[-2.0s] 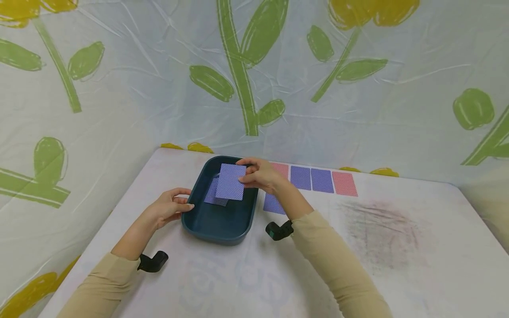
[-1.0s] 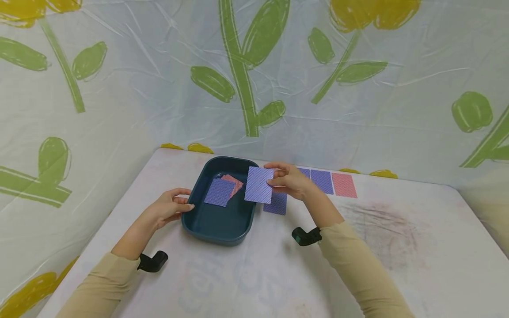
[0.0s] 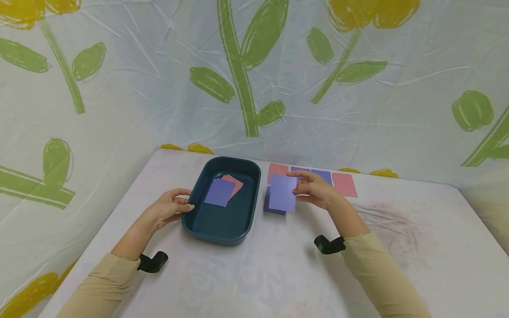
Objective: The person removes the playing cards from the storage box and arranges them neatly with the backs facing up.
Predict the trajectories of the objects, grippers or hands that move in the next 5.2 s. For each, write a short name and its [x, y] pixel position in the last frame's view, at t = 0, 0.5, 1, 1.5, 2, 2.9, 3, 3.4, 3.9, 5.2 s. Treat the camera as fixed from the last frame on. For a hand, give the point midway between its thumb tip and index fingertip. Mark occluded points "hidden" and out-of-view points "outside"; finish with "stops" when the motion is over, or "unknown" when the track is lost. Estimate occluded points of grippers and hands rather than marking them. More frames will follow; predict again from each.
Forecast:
blue-backed playing card: [283, 193] [293, 199] [298, 204] stops
right hand: [298, 183] [308, 189] [314, 194] [314, 196] [313, 197] [312, 198] [312, 198] [312, 192] [303, 183] [262, 170]

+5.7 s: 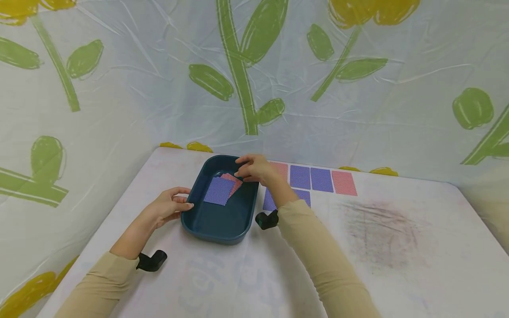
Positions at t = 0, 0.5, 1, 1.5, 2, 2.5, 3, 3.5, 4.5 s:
blue-backed playing card: [219, 191] [219, 191] [219, 191] [217, 191] [217, 193] [217, 190] [218, 188] [218, 185] [226, 180]
right hand: [244, 168] [236, 172] [230, 180] [230, 188] [231, 190] [232, 184] [232, 179] [233, 176] [240, 170]

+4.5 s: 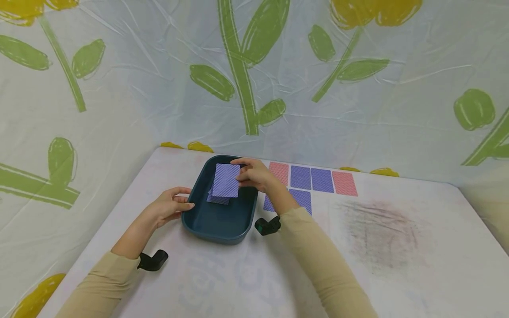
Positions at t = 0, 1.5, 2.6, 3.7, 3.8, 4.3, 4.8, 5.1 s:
blue-backed playing card: [227, 180] [249, 184] [275, 192] [302, 198] [305, 199] [314, 203] [321, 206] [323, 207]
right hand: [241, 170] [265, 173] [291, 182] [316, 187] [318, 188] [327, 192] [333, 195] [336, 196]

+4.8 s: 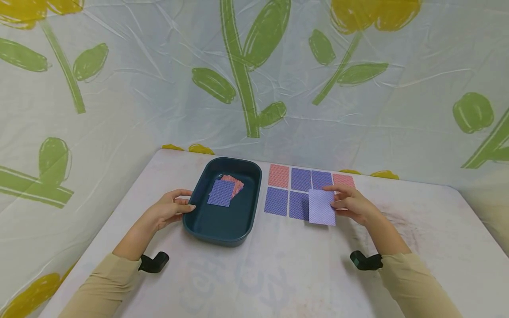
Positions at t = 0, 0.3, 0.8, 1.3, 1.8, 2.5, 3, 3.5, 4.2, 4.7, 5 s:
right hand: [333, 197] [336, 198] [339, 201] [338, 202] [338, 203] [335, 199] [313, 182] [287, 172] [256, 169] [240, 172] [233, 175]

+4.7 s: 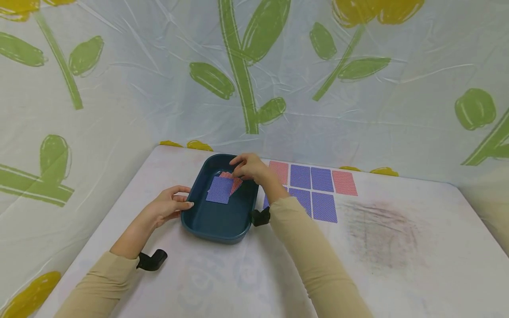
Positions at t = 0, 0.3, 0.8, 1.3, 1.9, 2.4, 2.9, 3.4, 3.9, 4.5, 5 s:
blue-backed playing card: [220, 190] [220, 190] [220, 190] [218, 192] [218, 197] [217, 196] [217, 191] [219, 190] [219, 185] [226, 183] [233, 183]
right hand: [239, 169] [232, 172] [231, 178] [232, 189] [230, 193] [228, 191] [230, 182] [232, 179] [233, 175] [240, 172] [247, 170]

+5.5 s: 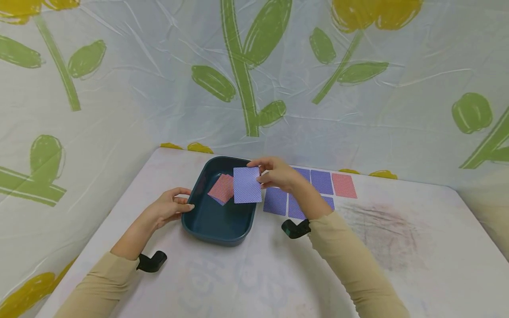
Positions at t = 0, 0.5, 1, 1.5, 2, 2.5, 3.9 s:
blue-backed playing card: [247, 185] [261, 188] [275, 192] [292, 193] [306, 200] [316, 206] [347, 212]
right hand: [261, 173] [274, 175] [288, 179] [305, 182] [319, 188] [330, 196] [360, 202]

